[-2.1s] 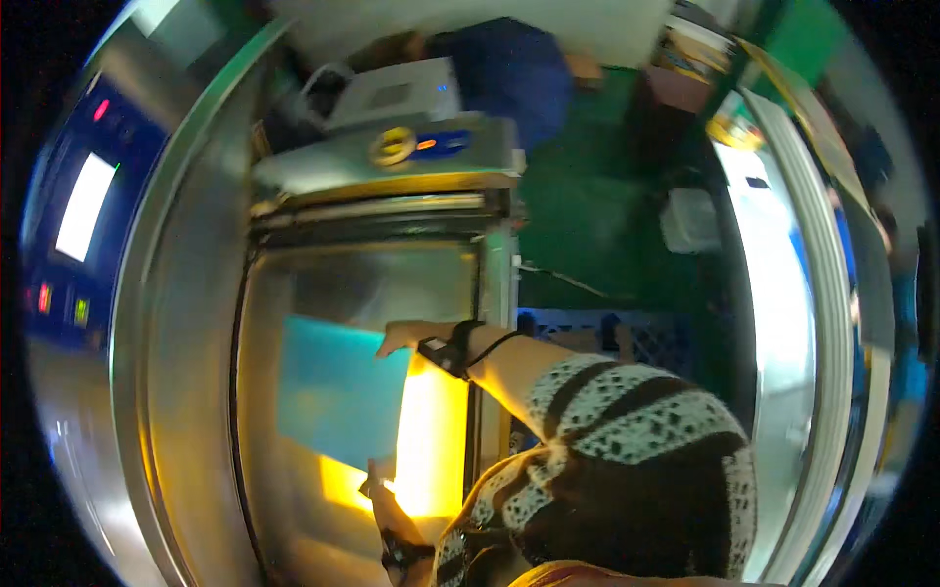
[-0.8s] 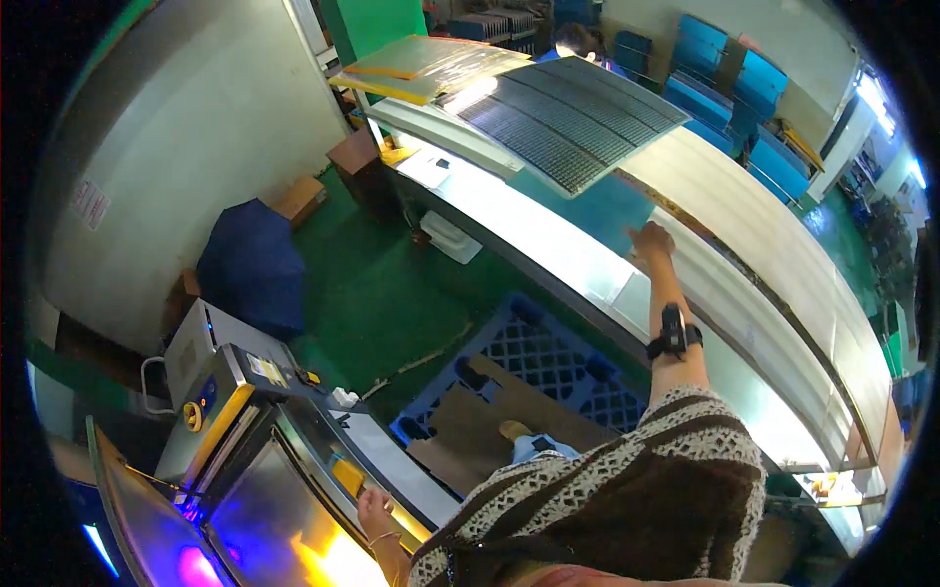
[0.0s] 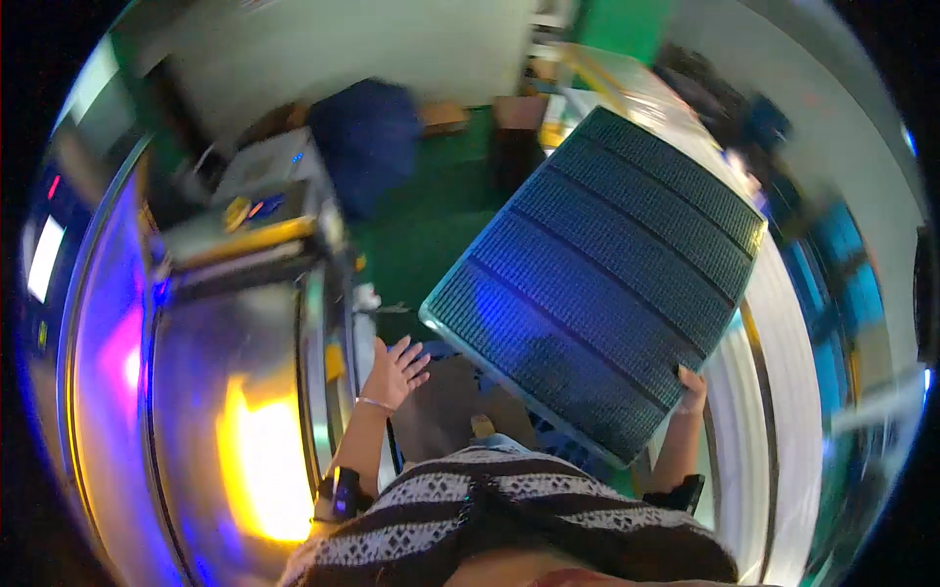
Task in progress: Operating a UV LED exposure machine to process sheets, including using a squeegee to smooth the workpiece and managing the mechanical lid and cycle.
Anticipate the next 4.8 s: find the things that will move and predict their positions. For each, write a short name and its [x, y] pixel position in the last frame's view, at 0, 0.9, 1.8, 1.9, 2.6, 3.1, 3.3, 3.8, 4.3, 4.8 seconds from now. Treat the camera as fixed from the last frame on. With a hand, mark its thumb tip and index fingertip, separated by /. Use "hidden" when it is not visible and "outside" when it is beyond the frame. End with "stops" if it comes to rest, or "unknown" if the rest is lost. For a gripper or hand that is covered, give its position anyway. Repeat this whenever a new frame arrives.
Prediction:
dark green patterned panel: [605, 282] [459, 257] [481, 167] stops
yellow squeegee: [333, 361] hidden hidden hidden hidden hidden hidden [605, 385] [600, 375] [589, 261]
steel-framed lid with black handle: [107, 367] [107, 367] [425, 200] [433, 197] [448, 185] stops
left hand: [374, 343]/[410, 343] [417, 330]/[420, 335] [400, 266]/[390, 245] [411, 279]/[397, 257] [390, 366]/[370, 331] [442, 384]/[436, 336] [443, 410]/[438, 360] [453, 407]/[450, 359] [387, 326]/[371, 300] [399, 291]/[379, 264]
right hand: [679, 371]/[671, 341] [614, 95]/[628, 65] [461, 354]/[459, 345] [457, 359]/[453, 352] [529, 350]/[530, 339] [565, 327]/[577, 301] [568, 367]/[584, 339] [567, 370]/[570, 354] [590, 435]/[593, 418] [626, 323]/[629, 301]

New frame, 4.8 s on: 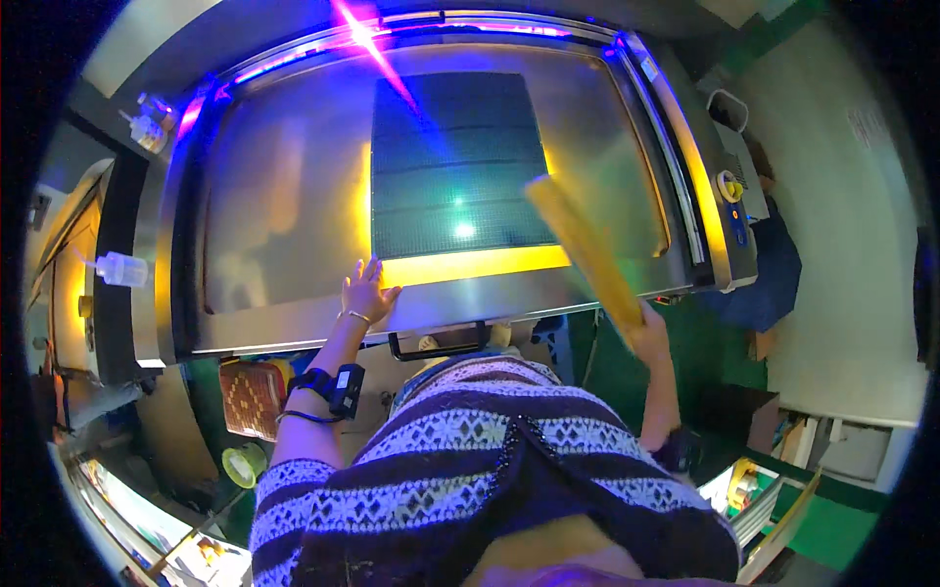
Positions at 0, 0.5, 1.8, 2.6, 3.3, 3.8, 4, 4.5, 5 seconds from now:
yellow squeegee: [587, 261] [532, 276] [543, 287] [545, 286] [548, 283] [519, 150] [509, 76] [501, 254] [441, 70]
left hand: [398, 291]/[378, 264] [429, 298]/[400, 252] [449, 316]/[410, 269] unknown
right hand: [625, 323]/[628, 300] [545, 283]/[533, 266] [556, 297]/[542, 271] [556, 295]/[543, 272] [557, 300]/[544, 275] [560, 179]/[541, 161] [538, 92]/[526, 82] [535, 270]/[511, 254] [466, 101]/[462, 99]

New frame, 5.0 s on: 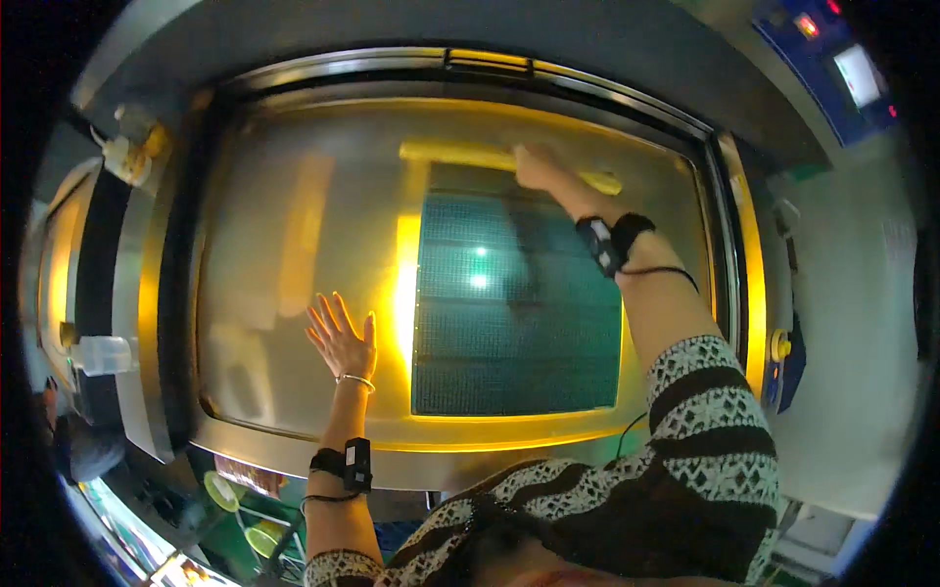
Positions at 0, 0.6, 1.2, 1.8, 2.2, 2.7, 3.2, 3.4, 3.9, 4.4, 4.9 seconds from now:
dark green patterned panel: hidden hidden hidden hidden [425, 104] [425, 104] [425, 104] [425, 104] [425, 104] [425, 104] [417, 187]
yellow squeegee: [510, 161] [539, 415] [556, 405] [517, 361] [546, 316] [597, 377] stops
steel-framed lid with black handle: hidden hidden hidden [444, 124] [444, 124] [444, 124] [440, 174] [437, 190] [440, 214] [440, 234] [391, 30]
left hand: [371, 319]/[333, 295] [416, 410]/[404, 399] [423, 406]/[411, 386] [398, 401]/[390, 381] [369, 404]/[365, 398] [344, 287]/[352, 290] [398, 292]/[403, 295] [399, 311]/[404, 311] [408, 358]/[415, 356] [363, 387]/[393, 361] unknown
right hand: [523, 166]/[518, 159] [676, 313]/[682, 311] [630, 318]/[627, 301] [533, 391]/[523, 379] [516, 352]/[520, 331] [442, 268]/[439, 255] [453, 309]/[450, 302] [453, 326]/[449, 317] [454, 375]/[449, 361] [499, 386]/[476, 374] [514, 260]/[526, 244]

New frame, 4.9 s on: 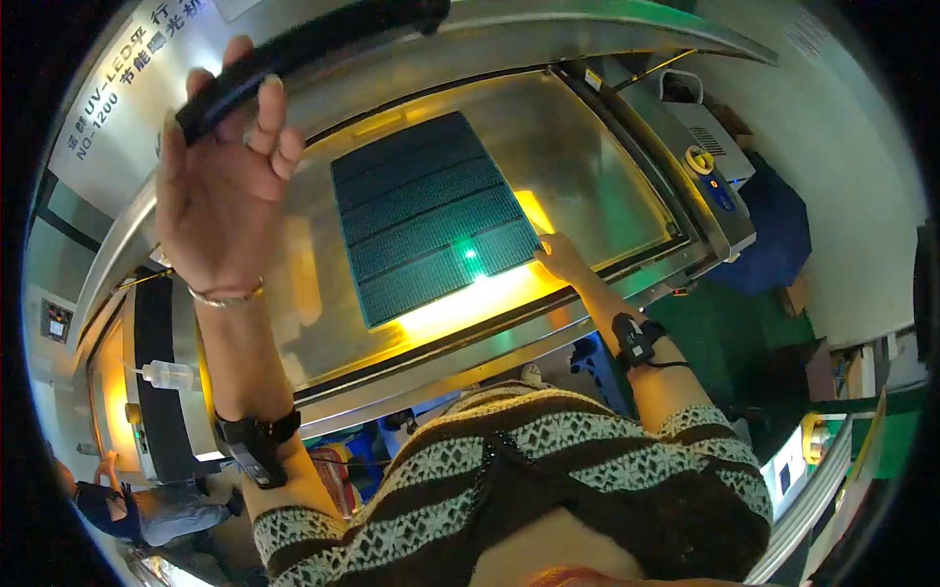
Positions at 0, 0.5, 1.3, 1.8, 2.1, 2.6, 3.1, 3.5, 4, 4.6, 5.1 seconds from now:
dark green patterned panel: [429, 216] [525, 213] [668, 263] [893, 370] [875, 429] hidden hidden hidden hidden hidden hidden
dark green patterned panel: hidden hidden [838, 541] [838, 541] [847, 515] [884, 376] [755, 174] [660, 160] [649, 156] stops
steel-framed lid with black handle: [352, 81] hidden hidden hidden hidden hidden hidden [751, 16] [657, 4] [629, 187] [623, 209]
left hand: [158, 142]/[199, 67] [421, 300]/[435, 298] [532, 224]/[540, 226] [846, 330]/[836, 358] [854, 479]/[838, 501] [839, 312]/[843, 320] [687, 216]/[686, 206] [642, 222]/[643, 219] [677, 259]/[676, 245] [623, 224]/[610, 214] [614, 270]/[605, 243]
right hand: [534, 253]/[540, 237] [615, 250]/[622, 248] [679, 391]/[686, 366] [745, 505]/[743, 511] [720, 562]/[718, 567] [755, 532]/[741, 545] [898, 236]/[895, 232] unknown

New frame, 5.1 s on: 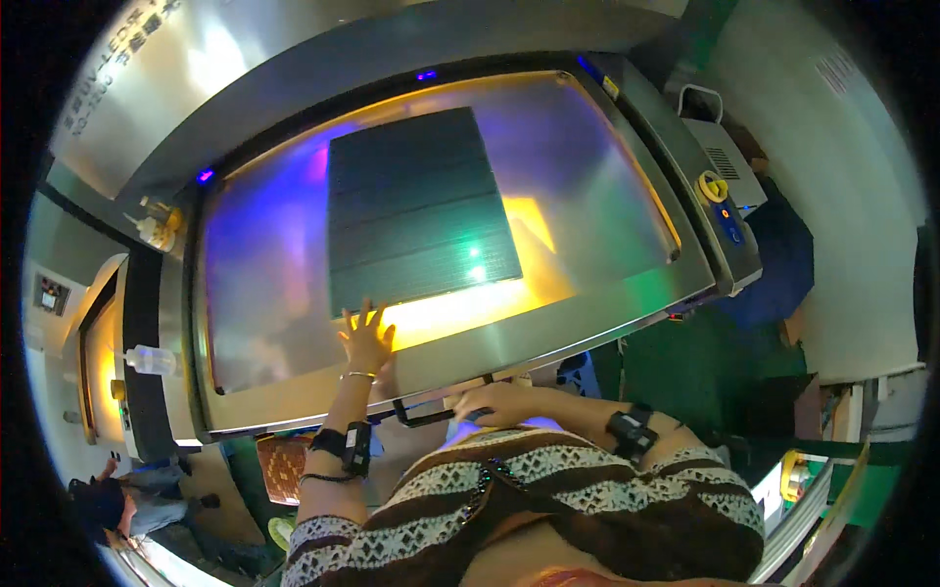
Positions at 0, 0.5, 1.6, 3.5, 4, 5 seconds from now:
yellow squeegee: hidden hidden [586, 385] [464, 323] [464, 328] [467, 330]
left hand: [392, 330]/[383, 305] [391, 355]/[365, 315] [412, 339]/[384, 303] [368, 340]/[351, 319] stops
right hand: [478, 424]/[456, 417] [567, 354]/[580, 332] [591, 389]/[588, 378] [521, 326]/[505, 308] [499, 340]/[503, 315] [514, 344]/[493, 318]

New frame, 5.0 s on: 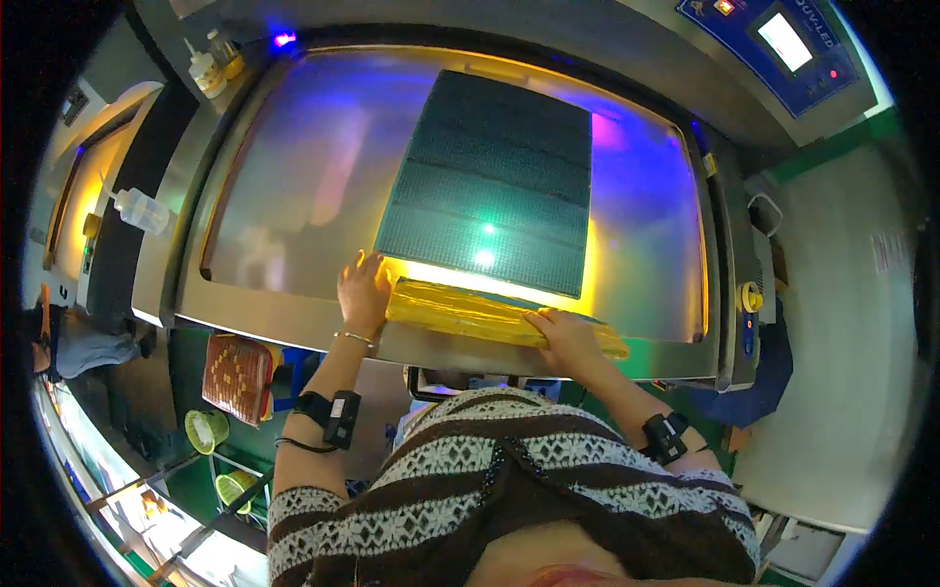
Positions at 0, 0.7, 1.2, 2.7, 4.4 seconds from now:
yellow squeegee: [504, 318] [576, 103] [498, 263] [450, 229] [496, 217]
left hand: [386, 277]/[378, 256] [349, 188]/[327, 167] [345, 191]/[325, 171] [374, 249]/[360, 232] [350, 423]/[348, 421]
right hand: [539, 350]/[532, 317] [610, 118]/[601, 108] [564, 290]/[545, 274] [659, 226]/[668, 226] [523, 262]/[522, 251]

